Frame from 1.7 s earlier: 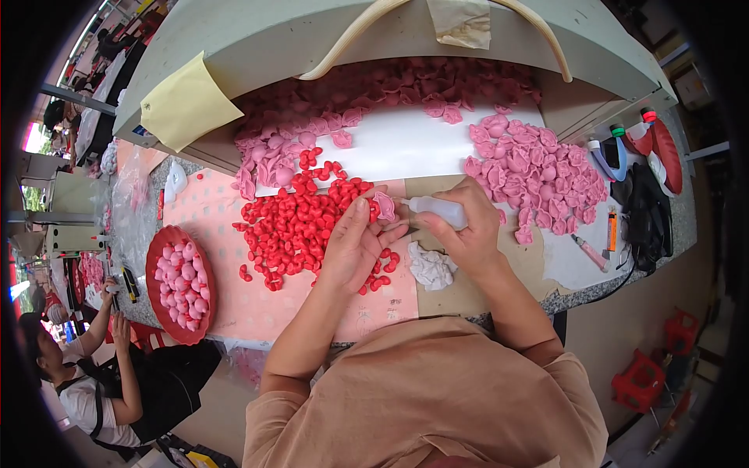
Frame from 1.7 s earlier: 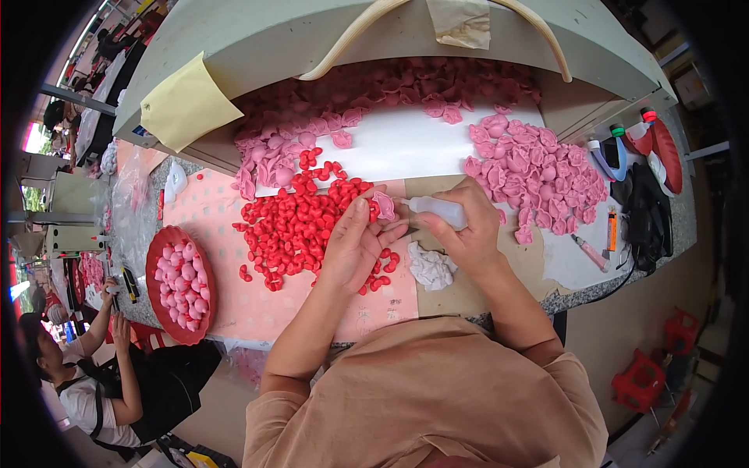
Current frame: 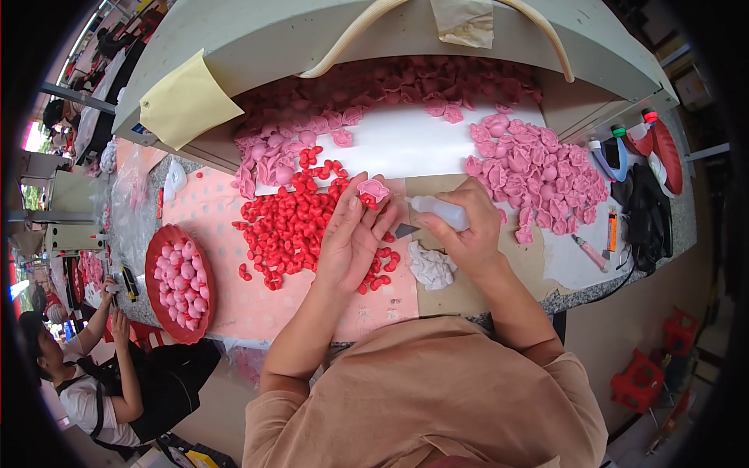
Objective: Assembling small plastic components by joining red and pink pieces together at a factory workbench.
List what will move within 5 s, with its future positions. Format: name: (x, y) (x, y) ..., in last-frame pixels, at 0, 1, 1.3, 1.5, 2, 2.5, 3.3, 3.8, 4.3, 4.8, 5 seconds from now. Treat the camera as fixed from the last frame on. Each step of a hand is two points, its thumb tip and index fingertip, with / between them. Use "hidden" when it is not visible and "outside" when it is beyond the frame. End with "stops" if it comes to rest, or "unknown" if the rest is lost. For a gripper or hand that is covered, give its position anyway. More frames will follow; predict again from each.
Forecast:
translucent glue bottle: hidden (433, 216) (434, 214) (440, 211) (434, 215) (537, 202) (467, 212) (449, 212) (461, 205) (440, 219) (440, 220)
pink plastic shell with red feet: (372, 192) (376, 191) (378, 191) (378, 192) (381, 193) (375, 197) (382, 198) (381, 194) (386, 200) (392, 210) (392, 212)
pink plastic half shell: (502, 216) (502, 216) (502, 216) (502, 216) (502, 216) (502, 216) (441, 210) (422, 208) (417, 197) (392, 210) (392, 210)

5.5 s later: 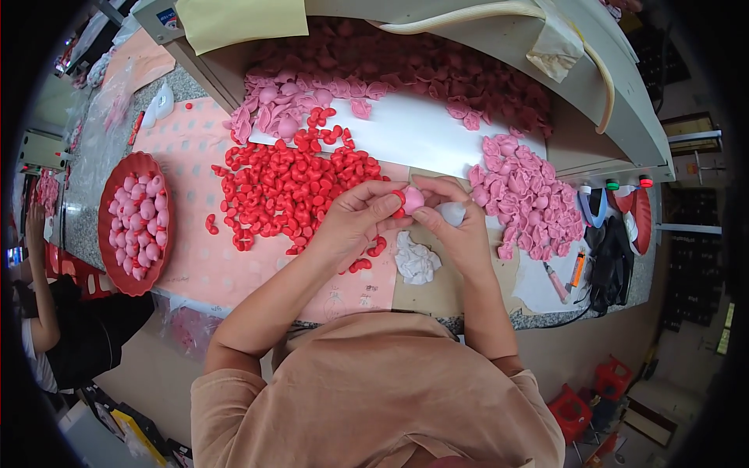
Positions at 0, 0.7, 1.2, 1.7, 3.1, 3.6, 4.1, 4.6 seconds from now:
translucent glue bottle: (451, 213) (445, 221) (452, 215) (437, 230) (444, 227) (444, 227) (445, 225) (436, 229)
pink plastic shell with red feet: (404, 202) (408, 206) (427, 204) (404, 215) stops
pink plastic half shell: (412, 199) (415, 206) (433, 200) (411, 216) (407, 207) stops
left hand: (388, 196)/(402, 182) (394, 203)/(403, 199) (414, 237)/(421, 192) (406, 226)/(409, 209) (378, 210)/(384, 198) unknown
right hand: (415, 215)/(417, 182) (413, 220)/(411, 198) (433, 213)/(417, 197) (406, 228)/(414, 200) (412, 224)/(414, 200) (412, 224)/(415, 199) (412, 224)/(410, 197) (398, 229)/(401, 196)

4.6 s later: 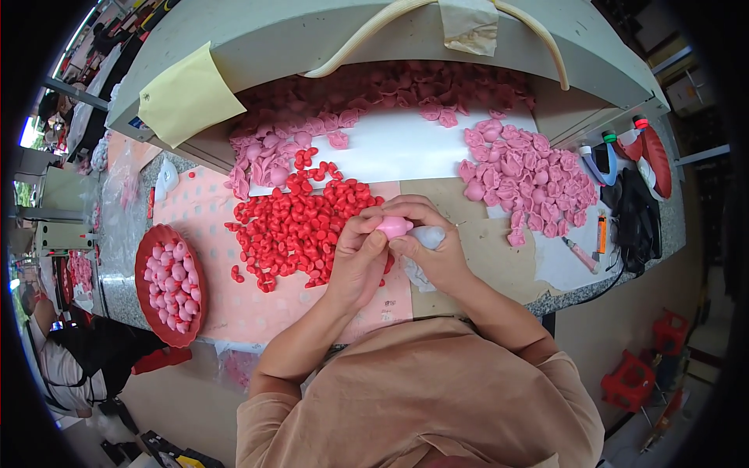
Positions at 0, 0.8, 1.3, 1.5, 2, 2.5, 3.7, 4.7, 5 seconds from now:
translucent glue bottle: (427, 238) (435, 228) (437, 232) (436, 234) (435, 236) (431, 240) (492, 224) (392, 210) (412, 215)
pink plastic shell with red feet: (393, 228) (398, 222) (399, 223) (398, 222) (397, 223) (391, 218) (170, 253) hidden hidden
pink plastic half shell: (394, 226) (399, 220) (395, 221) (393, 222) (392, 223) (388, 212) (169, 251) hidden hidden
pink plastic half shell: hidden hidden hidden hidden hidden hidden hidden (313, 174) (334, 182)
left hand: (377, 239)/(375, 226) (386, 231)/(383, 199) (388, 231)/(389, 209) (387, 233)/(386, 210) (388, 235)/(386, 211) (376, 218)/(395, 202) (179, 240)/(168, 231) (310, 172)/(310, 148) (327, 178)/(328, 153)
right hand: (390, 247)/(387, 215) (398, 238)/(399, 206) (402, 240)/(405, 210) (399, 241)/(403, 212) (398, 242)/(402, 212) (397, 243)/(400, 207) (490, 222)/(471, 178) (387, 215)/(387, 198) (402, 220)/(398, 206)

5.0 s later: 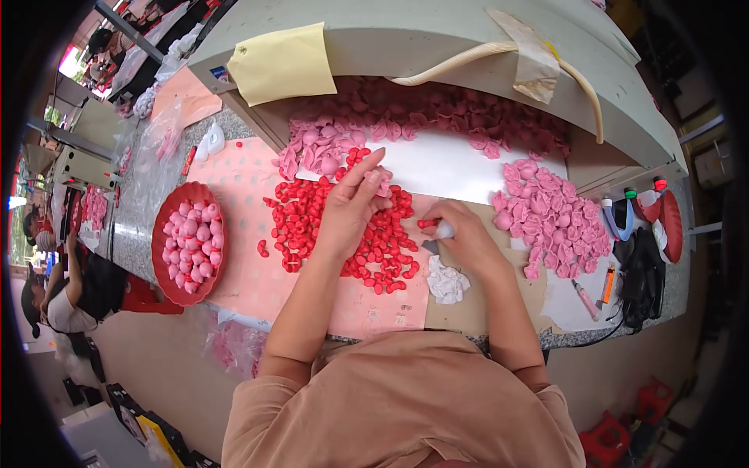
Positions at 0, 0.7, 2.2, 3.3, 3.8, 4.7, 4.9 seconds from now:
translucent glue bottle: (442, 230) (478, 210) (456, 224) (450, 233) stops
pink plastic half shell: (382, 183) (423, 218) (423, 209) (422, 218) (420, 212) (419, 216) (418, 218)
small red plastic piece: (426, 223) (444, 202) (433, 214) (429, 219) stops
left hand: (377, 177)/(382, 156) (422, 208)/(431, 203) (419, 209)/(408, 215) (421, 216)/(411, 216) (419, 211)/(408, 214) (418, 215)/(411, 220) (416, 218)/(409, 221)
right hand: (432, 234)/(431, 219) (446, 207)/(443, 188) (430, 221)/(423, 211) (425, 228)/(421, 216) (425, 223)/(423, 212) (426, 226)/(418, 219) (426, 228)/(418, 221)

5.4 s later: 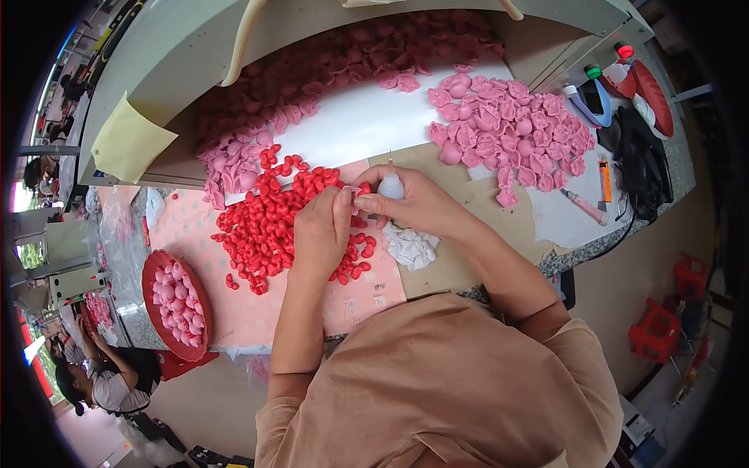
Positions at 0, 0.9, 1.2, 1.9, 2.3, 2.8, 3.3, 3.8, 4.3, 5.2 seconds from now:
translucent glue bottle: (391, 187) (411, 175) (409, 175) (400, 202) (385, 205) (404, 160) (417, 160) (408, 176) stops
pink plastic half shell: (352, 192) (379, 160) (376, 161) (367, 191) (321, 177) (333, 174) (350, 186) (355, 192) stops
small red plastic piece: (364, 188) (384, 172) (381, 173) (372, 204) (329, 187) (324, 184) (337, 190) (344, 192) stops
left hand: (346, 193)/(346, 200) outside unknown
right hand: (362, 200)/(355, 193) (386, 169)/(377, 161) (384, 165)/(378, 159) (382, 185)/(363, 183) (373, 186)/(356, 189) (392, 173)/(397, 163) (412, 164)/(421, 152) (396, 180)/(411, 166) stops

